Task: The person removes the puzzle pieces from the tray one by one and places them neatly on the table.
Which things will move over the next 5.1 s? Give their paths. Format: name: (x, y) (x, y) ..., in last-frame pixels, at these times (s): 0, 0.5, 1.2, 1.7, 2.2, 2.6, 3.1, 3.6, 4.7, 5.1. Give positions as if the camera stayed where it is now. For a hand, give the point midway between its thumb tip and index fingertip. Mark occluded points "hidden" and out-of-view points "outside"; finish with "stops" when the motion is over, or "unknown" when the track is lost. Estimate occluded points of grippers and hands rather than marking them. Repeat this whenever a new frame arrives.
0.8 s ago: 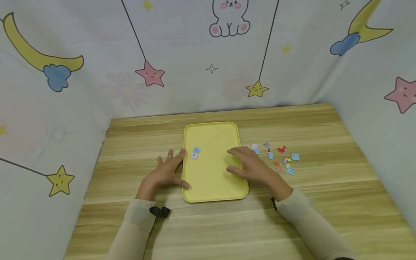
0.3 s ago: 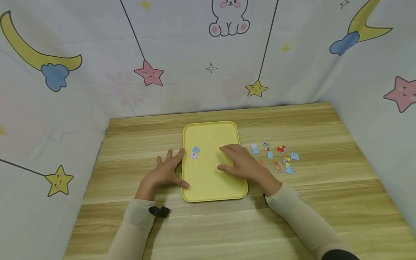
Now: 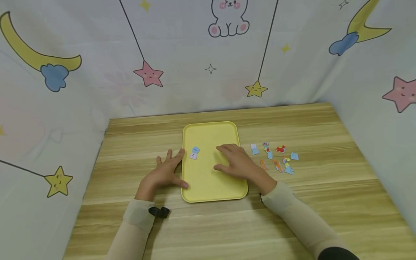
blue and lilac puzzle piece: (194, 153) (194, 153) (194, 153) (194, 153) (194, 153) (194, 152) (200, 156) (205, 157) (223, 156) (247, 157)
right hand: (212, 157) (207, 155) (200, 154) (195, 154) (190, 156) (190, 159) (193, 160) (198, 157) (216, 156) (240, 157)

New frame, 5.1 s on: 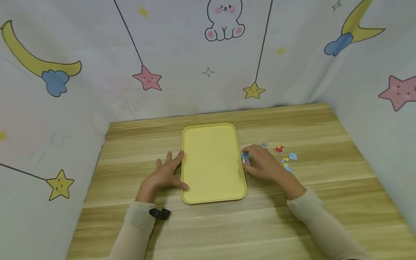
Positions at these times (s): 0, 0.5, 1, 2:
blue and lilac puzzle piece: (246, 158) (290, 162) (296, 166) (297, 169)
right hand: (239, 158) (282, 162) (292, 165) (291, 168)

